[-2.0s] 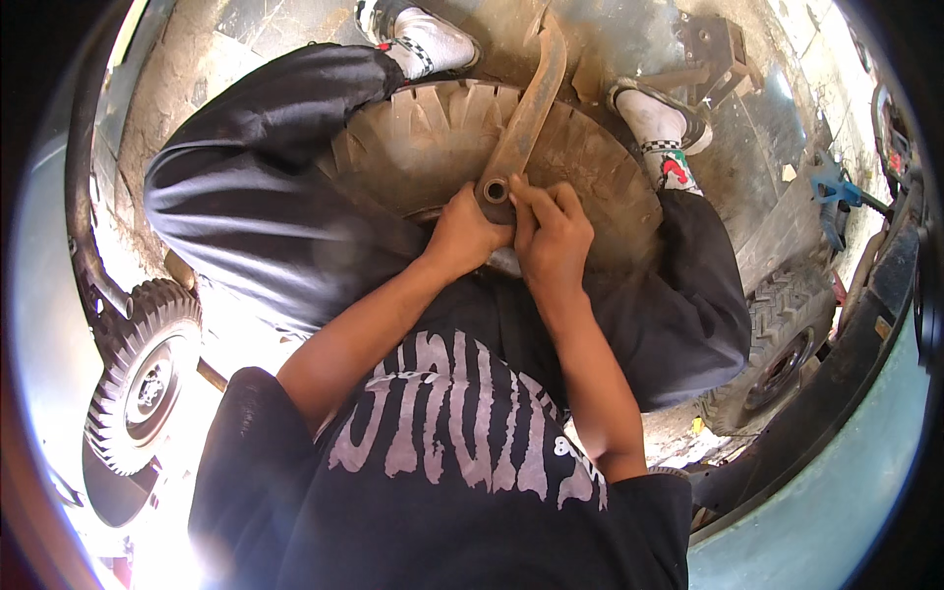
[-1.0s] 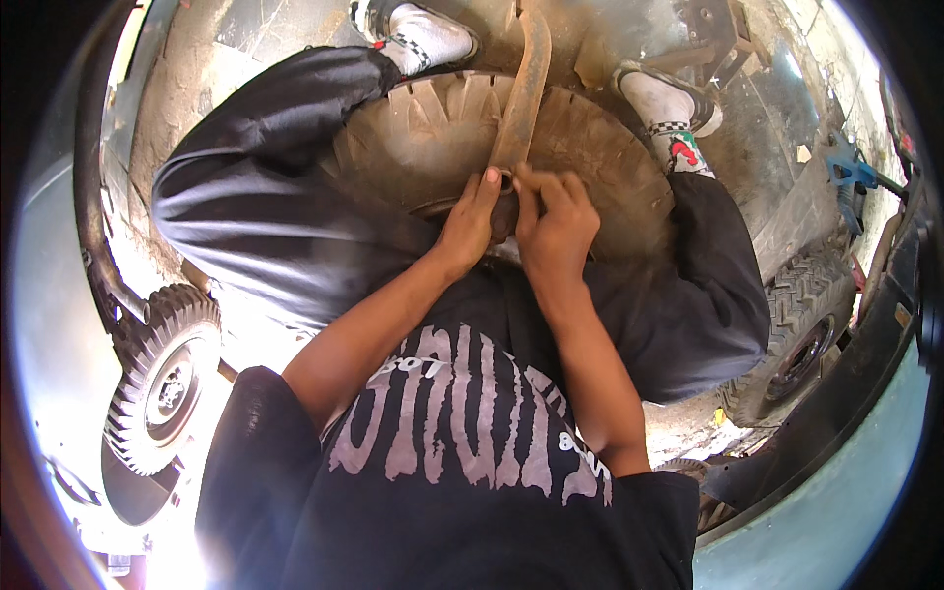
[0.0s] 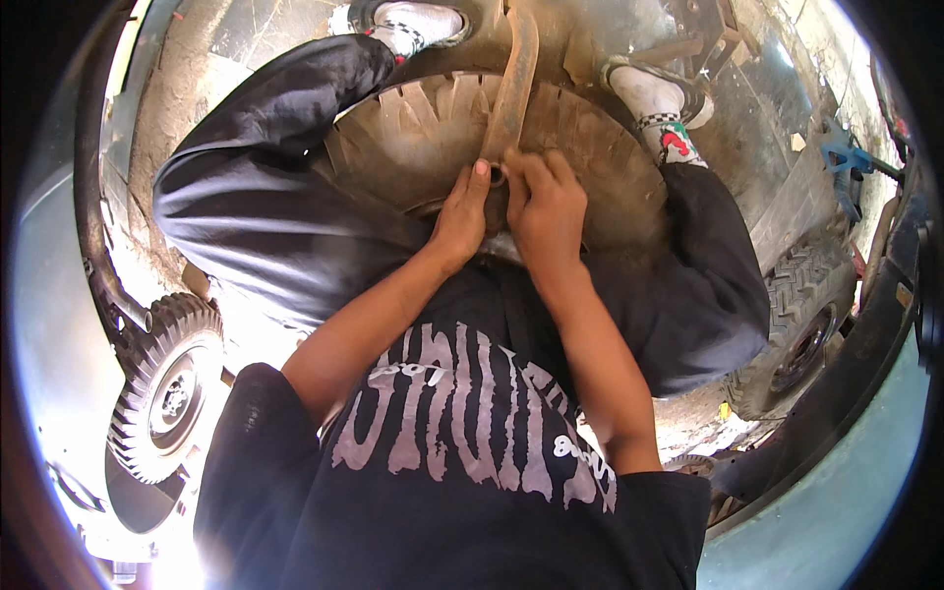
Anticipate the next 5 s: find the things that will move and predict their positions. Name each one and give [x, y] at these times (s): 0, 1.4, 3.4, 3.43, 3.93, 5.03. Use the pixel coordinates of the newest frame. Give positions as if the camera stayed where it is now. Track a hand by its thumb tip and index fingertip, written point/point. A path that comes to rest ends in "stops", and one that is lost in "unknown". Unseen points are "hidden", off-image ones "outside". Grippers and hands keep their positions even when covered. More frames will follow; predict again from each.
small folded piece of brown sandpaper: [510, 156] hidden [503, 168] [505, 177] [519, 158] [493, 160]
right hand: [512, 168]/[514, 158] [521, 148]/[522, 142] [514, 176]/[511, 166] [515, 181]/[512, 170] [516, 165]/[527, 149] [504, 173]/[502, 147]

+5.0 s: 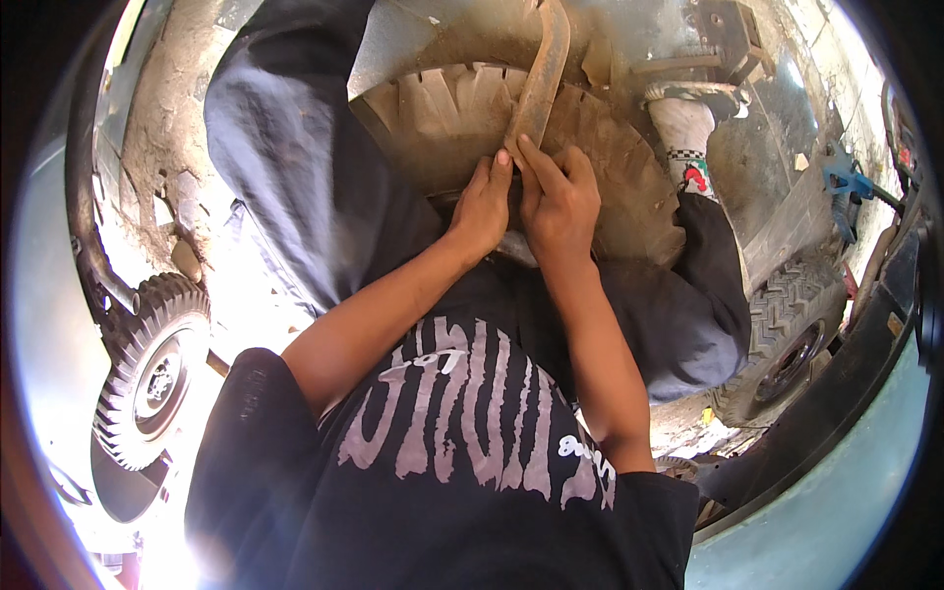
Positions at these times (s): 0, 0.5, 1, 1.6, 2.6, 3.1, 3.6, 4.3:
small folded piece of brown sandpaper: [518, 156] [516, 167] [523, 172] [547, 154] [525, 166] [531, 173] [527, 171] [487, 155]
left hand: [499, 148]/[508, 162] [493, 149]/[504, 161] [494, 150]/[504, 161] [535, 180]/[521, 188] [545, 200]/[520, 176] stops
right hand: [527, 171]/[528, 144] [525, 176]/[527, 150] [529, 182]/[531, 155] [554, 165]/[553, 145] [541, 174]/[528, 153] [548, 183]/[534, 159] [544, 179]/[530, 158] [509, 160]/[496, 146]

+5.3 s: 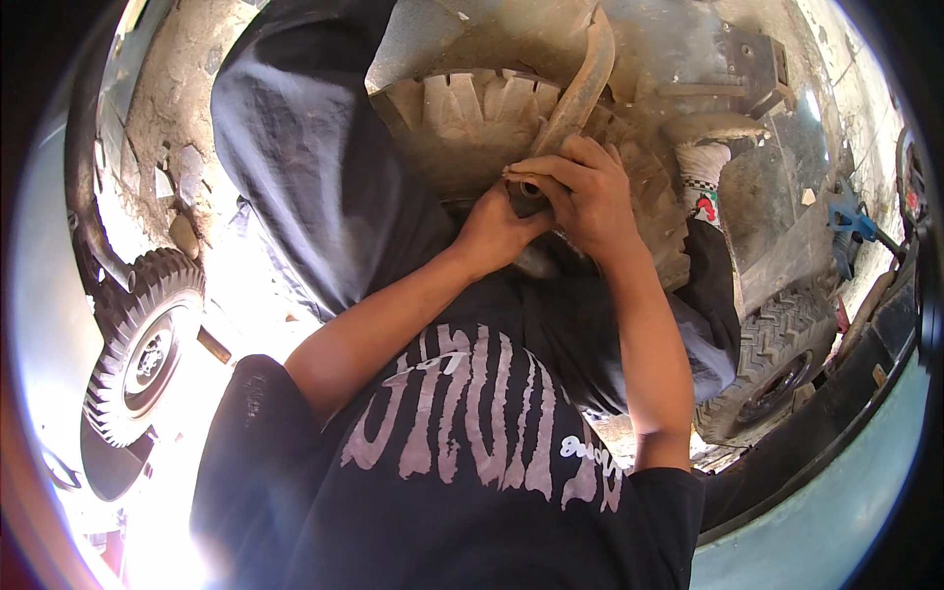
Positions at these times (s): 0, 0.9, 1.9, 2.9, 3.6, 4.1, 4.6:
small folded piece of brown sandpaper: [512, 174] [566, 171] [570, 180] [568, 184] [600, 195] [573, 190] [572, 182]
left hand: [559, 217]/[542, 187] [532, 174]/[532, 186] [539, 180]/[532, 190] stops
right hand: [531, 181]/[523, 166] [562, 177]/[573, 187] [566, 180]/[576, 201] [559, 188]/[572, 205] [607, 168]/[618, 174] [566, 196]/[573, 210] [565, 186]/[573, 200]

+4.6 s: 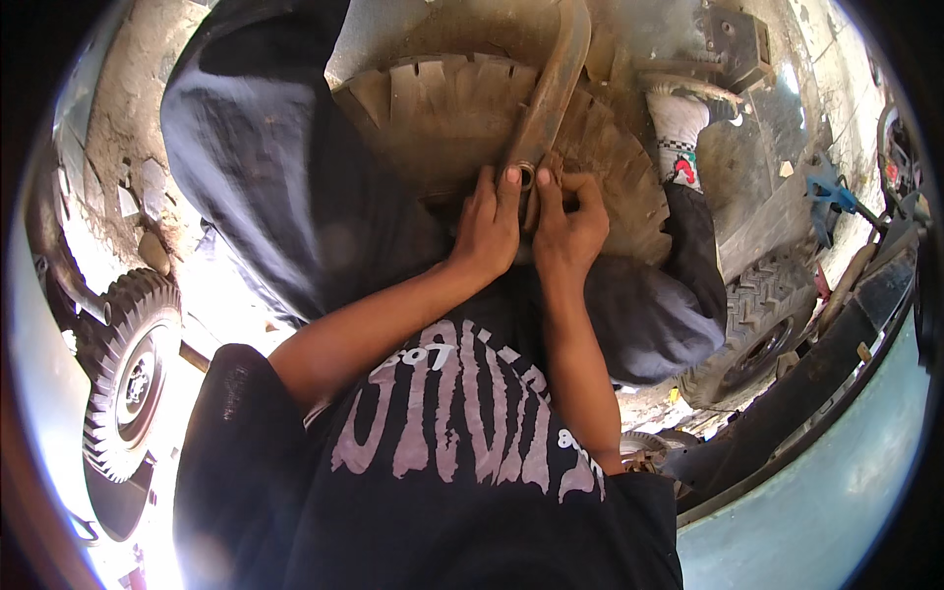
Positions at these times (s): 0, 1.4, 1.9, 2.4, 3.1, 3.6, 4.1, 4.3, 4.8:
small folded piece of brown sandpaper: [550, 167] [640, 157] [556, 179] [537, 193] [548, 201] [539, 187] [541, 180] [541, 177] [544, 159]
right hand: [544, 171]/[552, 186] [635, 159]/[629, 159] [559, 169]/[556, 175] [531, 193]/[542, 190] [550, 199]/[557, 197] [542, 189]/[547, 192] [548, 168]/[547, 178] [543, 168]/[548, 176] [544, 158]/[559, 154]

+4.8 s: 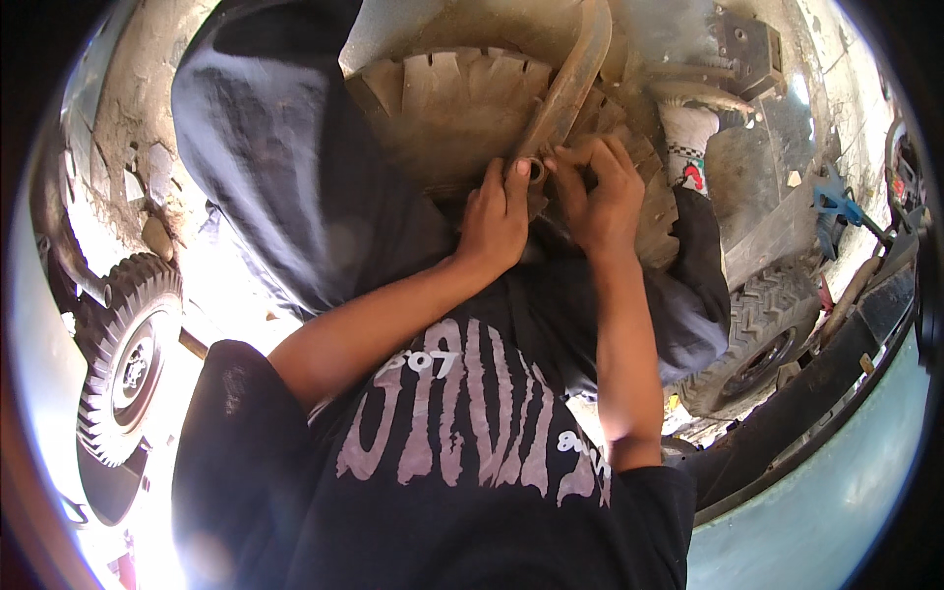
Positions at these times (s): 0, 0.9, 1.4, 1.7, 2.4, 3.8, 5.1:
small folded piece of brown sandpaper: [552, 155] [545, 143] [549, 166] [551, 152] [570, 157] [547, 175] [549, 164]
right hand: [552, 155]/[567, 150] [548, 150]/[563, 151] [549, 170]/[563, 169] [550, 161]/[564, 159] [566, 157]/[573, 150] [553, 181]/[558, 168] [549, 166]/[561, 162]

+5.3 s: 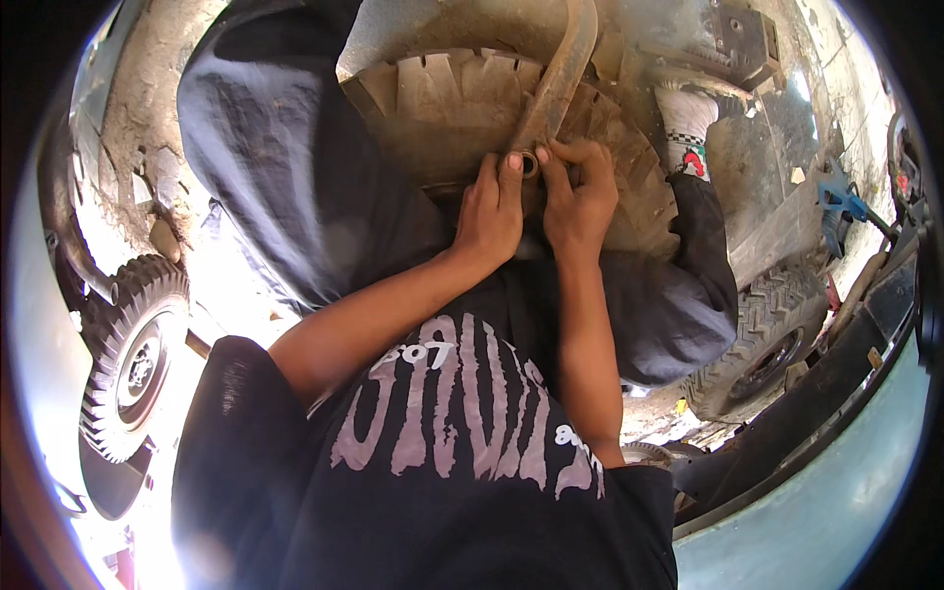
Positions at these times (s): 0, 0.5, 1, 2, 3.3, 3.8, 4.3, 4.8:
rusty curved metal lever arm with bushing: [553, 96] [554, 97] [553, 94] [560, 77] [558, 93] [560, 90] [562, 86] [560, 82]
small folded piece of brown sandpaper: [543, 147] [545, 159] [540, 144] [515, 133] [536, 142] [533, 128] [545, 97] [549, 86]
left hand: [516, 158]/[511, 172] [516, 154]/[511, 167] [516, 153]/[512, 167] [510, 148]/[509, 159] [535, 159]/[517, 171] [533, 166]/[514, 167] [530, 158]/[510, 166] [534, 171]/[512, 165]
right hand: [544, 151]/[555, 150] [542, 158]/[553, 158] [538, 150]/[552, 142] [523, 140]/[530, 127] [540, 145]/[558, 136] [537, 134]/[554, 129] [548, 104]/[567, 111] [551, 91]/[571, 101]

